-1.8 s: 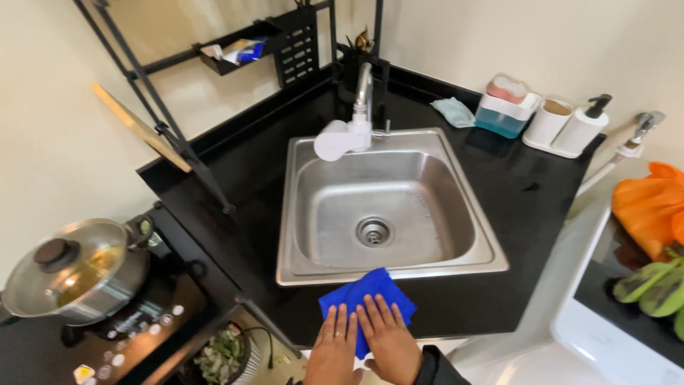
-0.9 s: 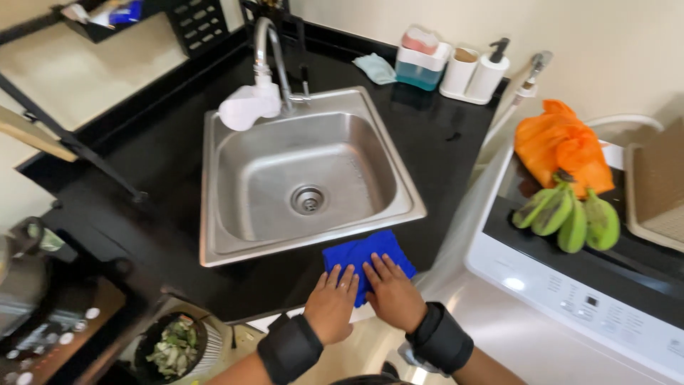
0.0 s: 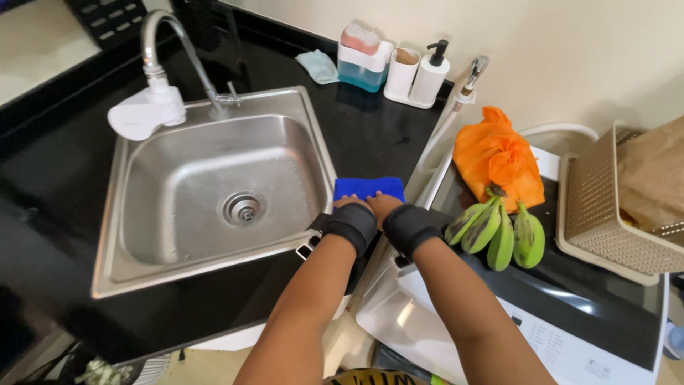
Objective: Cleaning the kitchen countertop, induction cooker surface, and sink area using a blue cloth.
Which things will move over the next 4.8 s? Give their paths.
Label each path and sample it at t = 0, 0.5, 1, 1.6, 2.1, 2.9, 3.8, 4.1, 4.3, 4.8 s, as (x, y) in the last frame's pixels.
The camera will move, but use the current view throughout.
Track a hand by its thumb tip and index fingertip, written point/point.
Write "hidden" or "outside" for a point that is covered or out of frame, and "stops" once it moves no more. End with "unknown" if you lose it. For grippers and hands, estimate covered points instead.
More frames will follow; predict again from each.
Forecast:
blue cleaning cloth: (369, 195) (377, 144) (384, 114) (393, 124) (377, 171) (320, 231) (229, 261) (281, 251) (314, 245) (345, 220)
left hand: (373, 221)/(359, 197) (382, 163)/(375, 145) (390, 134)/(384, 115) (393, 129)/(383, 128) (381, 192)/(366, 181) (305, 253)/(305, 237) (217, 325)/(217, 276) (267, 313)/(269, 261) (298, 301)/(302, 251) (338, 276)/(338, 230)
right hand: (380, 225)/(367, 204) (376, 163)/(374, 150) (388, 132)/(383, 123) (394, 136)/(397, 140) (384, 193)/(382, 184) (329, 261)/(316, 236) (227, 288)/(233, 281) (277, 278)/(282, 270) (308, 272)/(313, 258) (350, 237)/(347, 232)

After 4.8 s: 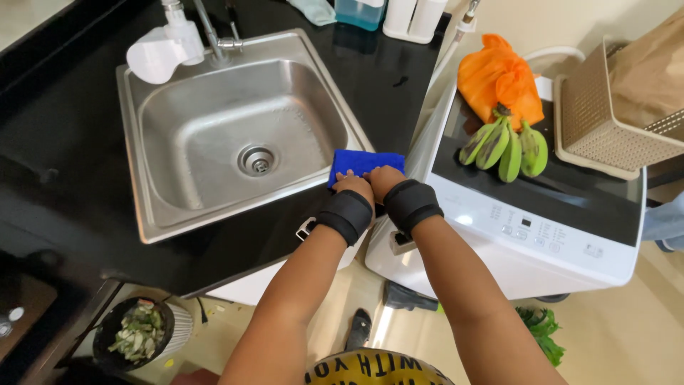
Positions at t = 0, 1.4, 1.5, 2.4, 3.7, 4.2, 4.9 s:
blue cleaning cloth: (367, 168) (394, 99) (399, 87) (428, 46) (413, 109) (392, 148) (262, 204)
left hand: (365, 222)/(360, 179) (399, 147)/(389, 105) (404, 132)/(394, 93) (432, 43)/(417, 31) (418, 129)/(406, 125) (397, 170)/(390, 166) (271, 236)/(265, 234)
right hand: (371, 185)/(367, 181) (390, 124)/(387, 114) (395, 114)/(392, 105) (432, 65)/(433, 67) (420, 134)/(417, 127) (402, 169)/(406, 164) (274, 248)/(269, 232)

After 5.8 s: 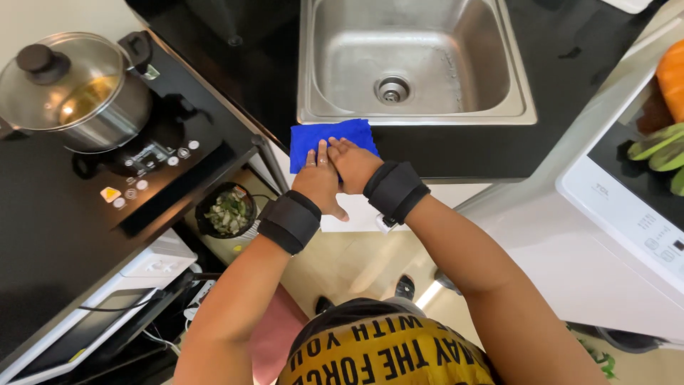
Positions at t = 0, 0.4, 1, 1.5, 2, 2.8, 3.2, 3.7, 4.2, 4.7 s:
blue cleaning cloth: (332, 144) (410, 137) (510, 137) (498, 136) (405, 144) (483, 156) (511, 152) (517, 152) (500, 164) (385, 174)
left hand: (341, 220)/(329, 155) (430, 226)/(420, 159) (511, 224)/(513, 160) (494, 224)/(497, 169) (418, 231)/(403, 185) (472, 231)/(474, 196) (499, 222)/(514, 185) (498, 203)/(518, 176) (483, 214)/(491, 196) (383, 227)/(382, 204)
right hand: (337, 185)/(328, 145) (414, 178)/(405, 140) (504, 186)/(506, 138) (480, 184)/(489, 141) (397, 177)/(396, 149) (484, 195)/(483, 159) (500, 198)/(509, 157) (498, 205)/(518, 158) (486, 214)/(502, 170) (387, 210)/(381, 180)

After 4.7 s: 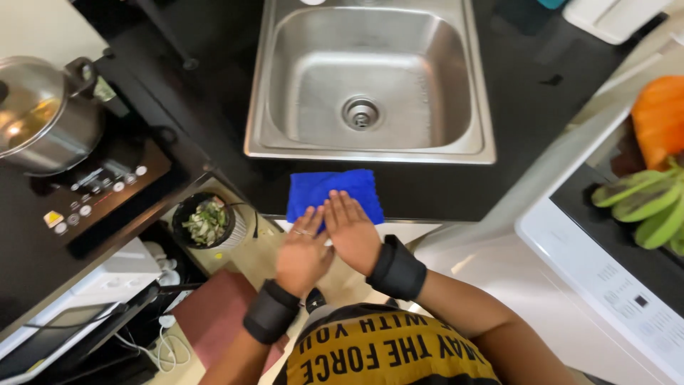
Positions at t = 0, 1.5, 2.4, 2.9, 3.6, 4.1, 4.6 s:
blue cleaning cloth: (335, 195) (478, 181) (500, 156) (546, 107) (570, 71) (584, 55) (591, 46)
left hand: (331, 249)/(330, 226) (474, 203)/(477, 195) (486, 173)/(477, 164) (511, 137)/(502, 126) (569, 102)/(559, 80) (578, 85)/(569, 67) (593, 82)/(586, 58)
right hand: (336, 231)/(330, 202) (476, 218)/(488, 190) (505, 163)/(487, 158) (534, 110)/(529, 113) (558, 86)/(560, 92) (583, 66)/(581, 74) (579, 63)/(585, 70)

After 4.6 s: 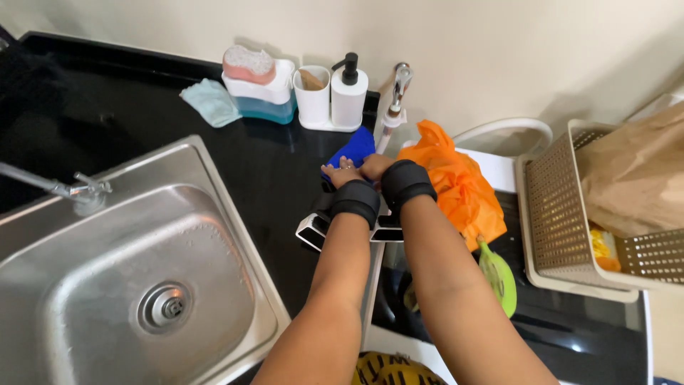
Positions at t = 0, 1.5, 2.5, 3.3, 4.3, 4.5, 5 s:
blue cleaning cloth: (353, 153) (303, 352) outside outside outside outside outside
left hand: (373, 184)/(356, 162) outside/(302, 351) outside outside outside outside outside
right hand: (352, 173)/(363, 169) outside/(313, 343) outside outside outside outside outside

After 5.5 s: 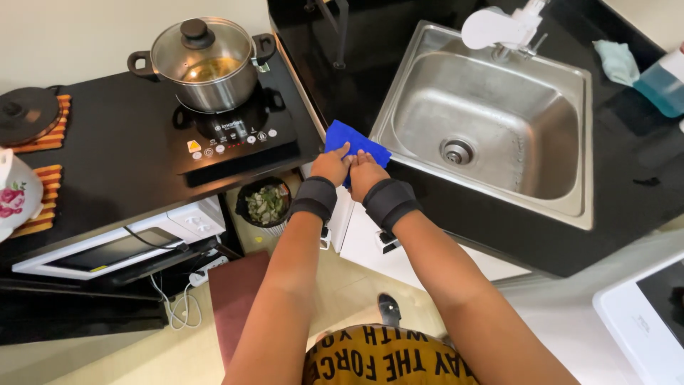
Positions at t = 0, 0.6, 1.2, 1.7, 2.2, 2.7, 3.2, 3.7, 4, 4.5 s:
blue cleaning cloth: (356, 149) (401, 199) (489, 232) (559, 254) (495, 237) (407, 199) (356, 127) (358, 97) (363, 114) (410, 165)
left hand: (349, 158)/(347, 143) (389, 218)/(392, 195) (488, 248)/(493, 234) (567, 269)/(567, 255) (486, 255)/(491, 230) (405, 228)/(400, 185) (356, 140)/(353, 114) (358, 113)/(359, 85) (362, 132)/(364, 111) (413, 213)/(412, 156)
right hand: (351, 187)/(355, 155) (407, 225)/(405, 205) (487, 263)/(505, 237) (563, 286)/(575, 260) (498, 273)/(497, 237) (423, 224)/(409, 196) (369, 156)/(362, 132) (367, 122)/(359, 89) (376, 148)/(363, 116) (416, 233)/(411, 173)

